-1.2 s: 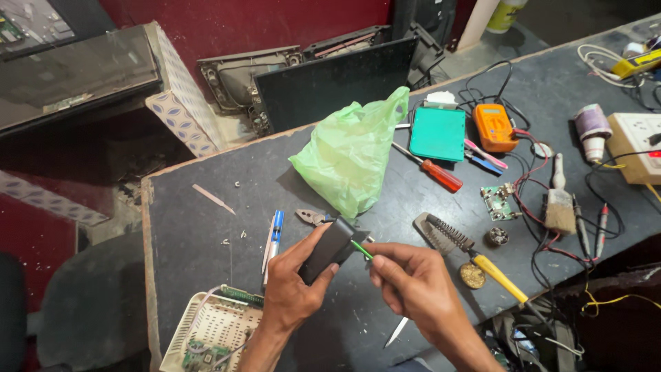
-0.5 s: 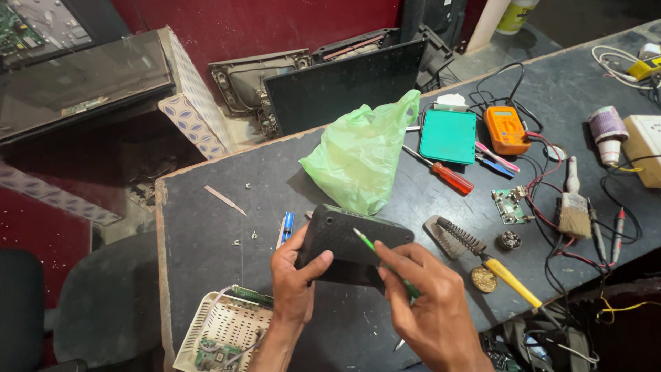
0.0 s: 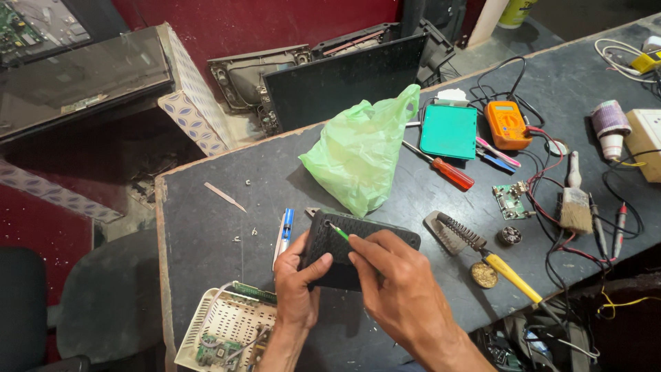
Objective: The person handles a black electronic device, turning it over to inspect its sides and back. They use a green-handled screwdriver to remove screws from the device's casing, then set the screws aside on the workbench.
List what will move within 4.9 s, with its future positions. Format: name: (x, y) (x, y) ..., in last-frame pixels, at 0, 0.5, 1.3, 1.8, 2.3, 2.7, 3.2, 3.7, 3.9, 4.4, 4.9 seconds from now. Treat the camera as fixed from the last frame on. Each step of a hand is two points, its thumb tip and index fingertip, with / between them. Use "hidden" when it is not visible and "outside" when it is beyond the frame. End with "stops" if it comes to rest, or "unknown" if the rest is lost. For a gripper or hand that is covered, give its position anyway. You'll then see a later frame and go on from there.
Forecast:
black electronic device: (354, 250) (345, 250) (327, 240) (328, 243) (330, 244) (344, 248) (350, 256) (351, 301) (352, 298) (345, 294) (338, 287)
green-handled screwdriver: (348, 240) (348, 236) (361, 247) (360, 263) (368, 290) (369, 308) (422, 258) (394, 245) (394, 231) (365, 256) (352, 250)
left hand: (331, 258)/(328, 226) (338, 260)/(324, 224) (330, 258)/(313, 216) (330, 266)/(318, 224) (323, 272)/(312, 233) (320, 295)/(317, 251) (319, 297)/(302, 255) (359, 290)/(353, 250) (351, 271)/(348, 239) (348, 268)/(343, 242) (352, 272)/(335, 237)
right hand: (353, 255)/(351, 239) (355, 248)/(353, 236) (371, 253)/(357, 241) (367, 270)/(350, 254) (368, 282)/(345, 271) (366, 283)/(344, 293) (396, 264)/(397, 234) (372, 268)/(381, 247) (388, 242)/(381, 208) (368, 269)/(361, 249) (358, 260)/(357, 254)

